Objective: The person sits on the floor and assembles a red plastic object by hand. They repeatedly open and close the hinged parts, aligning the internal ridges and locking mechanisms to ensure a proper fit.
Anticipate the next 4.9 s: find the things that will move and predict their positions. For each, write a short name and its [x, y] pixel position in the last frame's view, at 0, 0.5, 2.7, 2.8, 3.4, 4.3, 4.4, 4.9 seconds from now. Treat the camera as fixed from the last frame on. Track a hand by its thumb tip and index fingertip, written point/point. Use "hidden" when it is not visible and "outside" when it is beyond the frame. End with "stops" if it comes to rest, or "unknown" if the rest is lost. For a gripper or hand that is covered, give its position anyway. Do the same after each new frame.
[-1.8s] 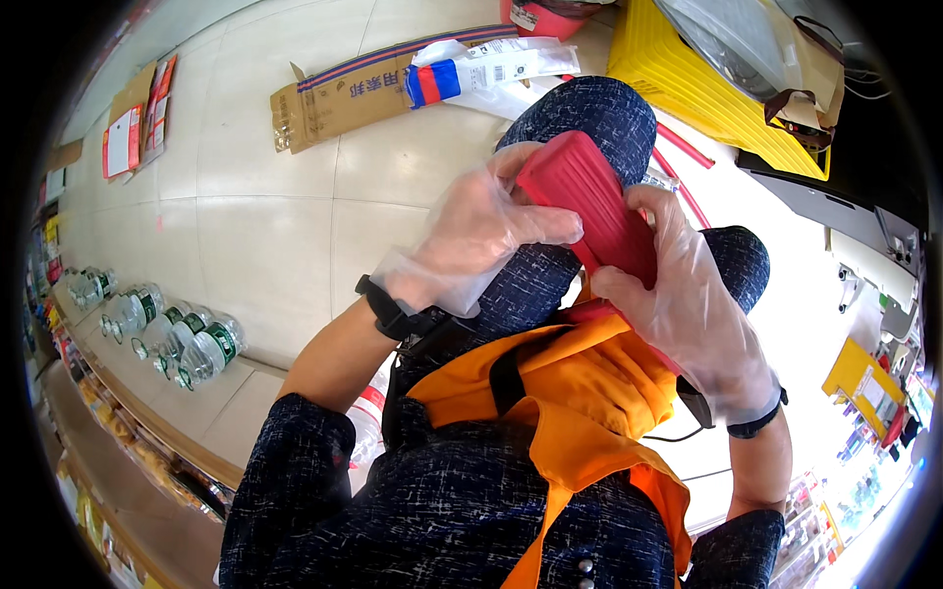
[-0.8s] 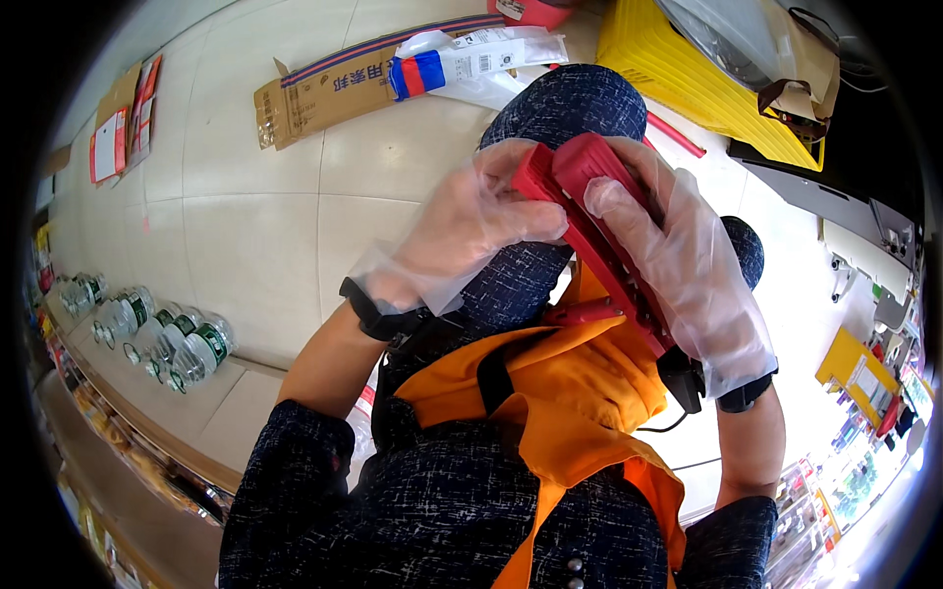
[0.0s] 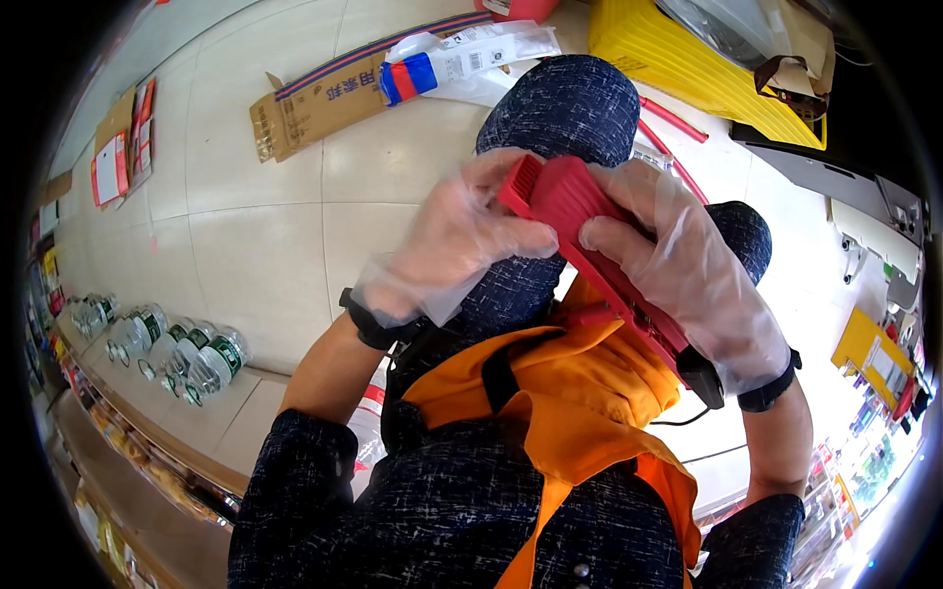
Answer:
red plastic mop head: [607, 268] [592, 265] [608, 264] [609, 264] [596, 281] [594, 207] [593, 206] [587, 203]
left hand: [557, 243]/[550, 168] [552, 240]/[540, 164] [522, 179]/[533, 143] [522, 180]/[533, 143] [526, 171]/[529, 137] [508, 90]/[523, 116] [509, 92]/[521, 117] [522, 79]/[524, 79]
right hand: [593, 229]/[585, 189] [562, 199]/[566, 168] [605, 199]/[581, 156] [603, 197]/[579, 152] [582, 229]/[581, 169] [606, 309]/[638, 193] [610, 286]/[638, 189] [597, 261]/[620, 216]

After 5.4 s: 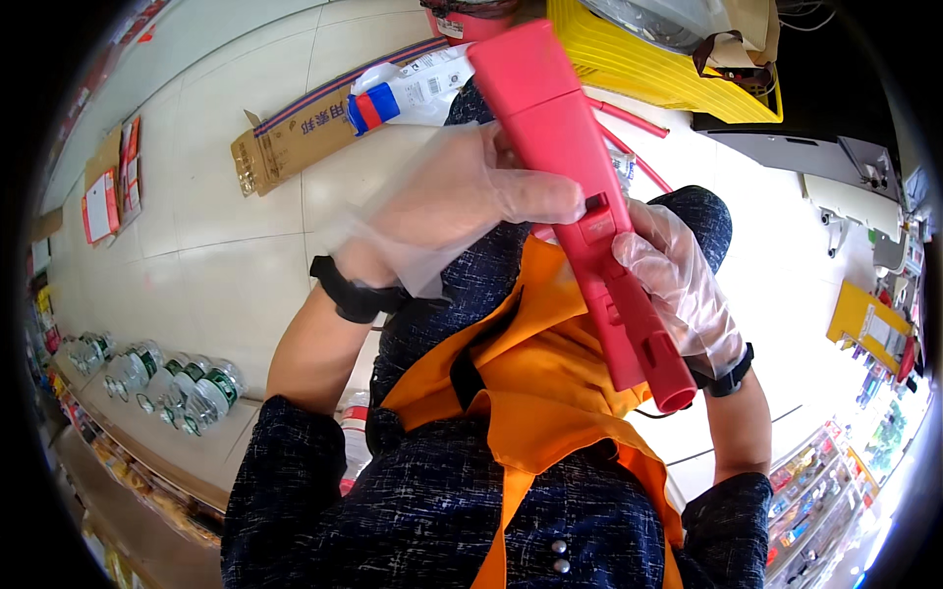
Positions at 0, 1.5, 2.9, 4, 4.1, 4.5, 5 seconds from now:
red plastic mop head: [584, 214] [639, 233] [650, 253] [667, 283] [669, 282] [676, 284] [681, 296]
left hand: [581, 187]/[579, 162] [642, 282]/[643, 197] [653, 286]/[656, 225] [683, 315]/[675, 250] [690, 294]/[676, 239] [740, 238]/[714, 216] [740, 289]/[729, 216]
right hand: [607, 251]/[577, 235] [647, 246]/[677, 159] [650, 287]/[669, 261] [658, 317]/[675, 297] [657, 317]/[675, 297] [653, 316]/[675, 292] [673, 325]/[692, 264]

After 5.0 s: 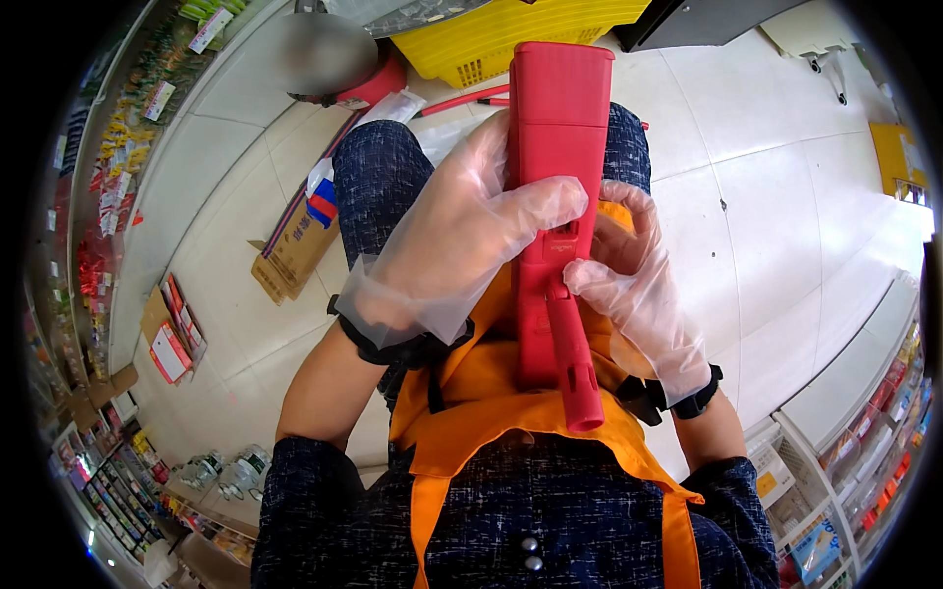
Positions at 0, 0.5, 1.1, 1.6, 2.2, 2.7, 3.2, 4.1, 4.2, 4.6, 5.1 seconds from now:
red plastic mop head: [556, 236] [561, 239] [549, 227] [560, 234] [560, 246] [558, 258] [560, 243] [546, 224] [551, 226] [546, 227] [527, 225]
left hand: [584, 189]/[566, 116] [583, 172]/[580, 119] [497, 94]/[555, 102] [507, 94]/[570, 105] [554, 280]/[564, 123] [565, 297]/[558, 144] [581, 297]/[542, 134] [561, 270]/[528, 126] [562, 269]/[531, 127] [553, 272]/[548, 136] [442, 52]/[531, 54]
right hand: [564, 272]/[590, 190] [567, 285]/[574, 262] [564, 269]/[565, 235] [568, 281]/[609, 239] [569, 289]/[597, 227] [562, 289]/[586, 251] [586, 287]/[600, 236] [566, 254]/[579, 196] [555, 240]/[566, 172] [534, 250]/[551, 159] [511, 244]/[530, 165]

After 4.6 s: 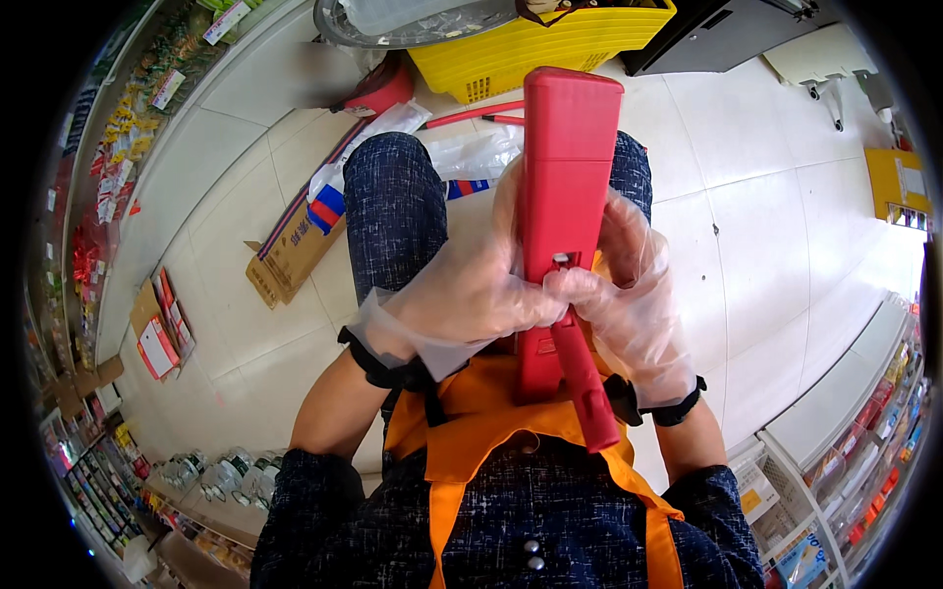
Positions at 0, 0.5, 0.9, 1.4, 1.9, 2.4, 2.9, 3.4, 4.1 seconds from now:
red plastic mop head: [556, 253] [540, 251] [523, 253] [544, 258] [546, 287] [536, 257] [522, 250] [532, 253] [536, 257]
left hand: [559, 296]/[561, 165] [480, 81]/[553, 85] [499, 80]/[556, 108] [485, 102]/[534, 81] [612, 223]/[566, 91] [592, 166]/[552, 85] [552, 121]/[522, 83] [554, 125]/[529, 83] [560, 126]/[535, 84]
right hand: [547, 276]/[562, 188] [524, 268]/[541, 192] [502, 267]/[519, 197] [527, 284]/[541, 199] [528, 319]/[533, 233] [529, 278]/[524, 242] [533, 272]/[544, 227] [555, 272]/[557, 248] [566, 296]/[556, 285]

